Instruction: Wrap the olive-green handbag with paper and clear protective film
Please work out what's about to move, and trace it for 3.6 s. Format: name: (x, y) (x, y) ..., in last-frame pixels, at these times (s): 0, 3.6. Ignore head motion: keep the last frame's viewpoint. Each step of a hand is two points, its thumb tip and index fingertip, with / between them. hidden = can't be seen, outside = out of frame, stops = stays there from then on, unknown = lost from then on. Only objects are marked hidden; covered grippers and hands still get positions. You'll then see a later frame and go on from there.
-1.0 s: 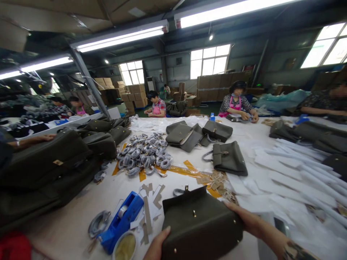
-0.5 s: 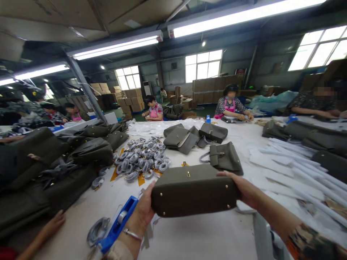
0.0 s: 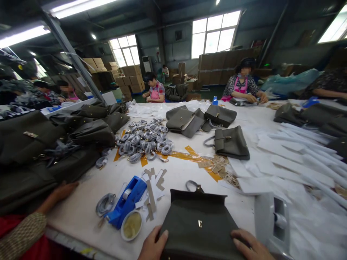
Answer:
left hand: (168, 233)/(167, 227) (209, 249)/(212, 250)
right hand: (235, 242)/(231, 237) outside

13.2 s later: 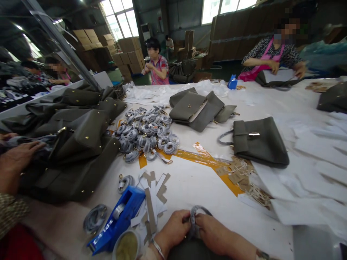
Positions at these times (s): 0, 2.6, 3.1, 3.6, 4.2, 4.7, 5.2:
olive-green handbag: (194, 248) (194, 257) (194, 257) (194, 257) (187, 258) (206, 256) outside
brown paper hang tag: hidden (198, 242) (193, 240) (188, 238) (169, 217) (180, 207) (180, 207)
left hand: (192, 225)/(199, 224) (189, 240)/(191, 251) (93, 198)/(109, 195) (187, 230)/(187, 249) (169, 205)/(167, 218) (191, 227)/(192, 218) (197, 221)/(200, 217)
right hand: (201, 231)/(190, 228) (198, 239)/(193, 244) unknown

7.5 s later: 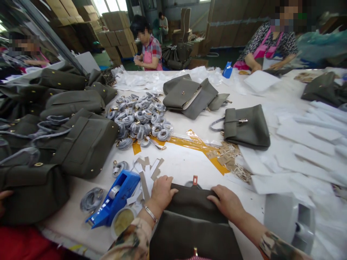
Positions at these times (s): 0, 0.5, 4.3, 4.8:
left hand: (176, 189)/(173, 180) (196, 231)/(190, 218) unknown
right hand: (210, 195)/(211, 193) (213, 203)/(209, 197) unknown

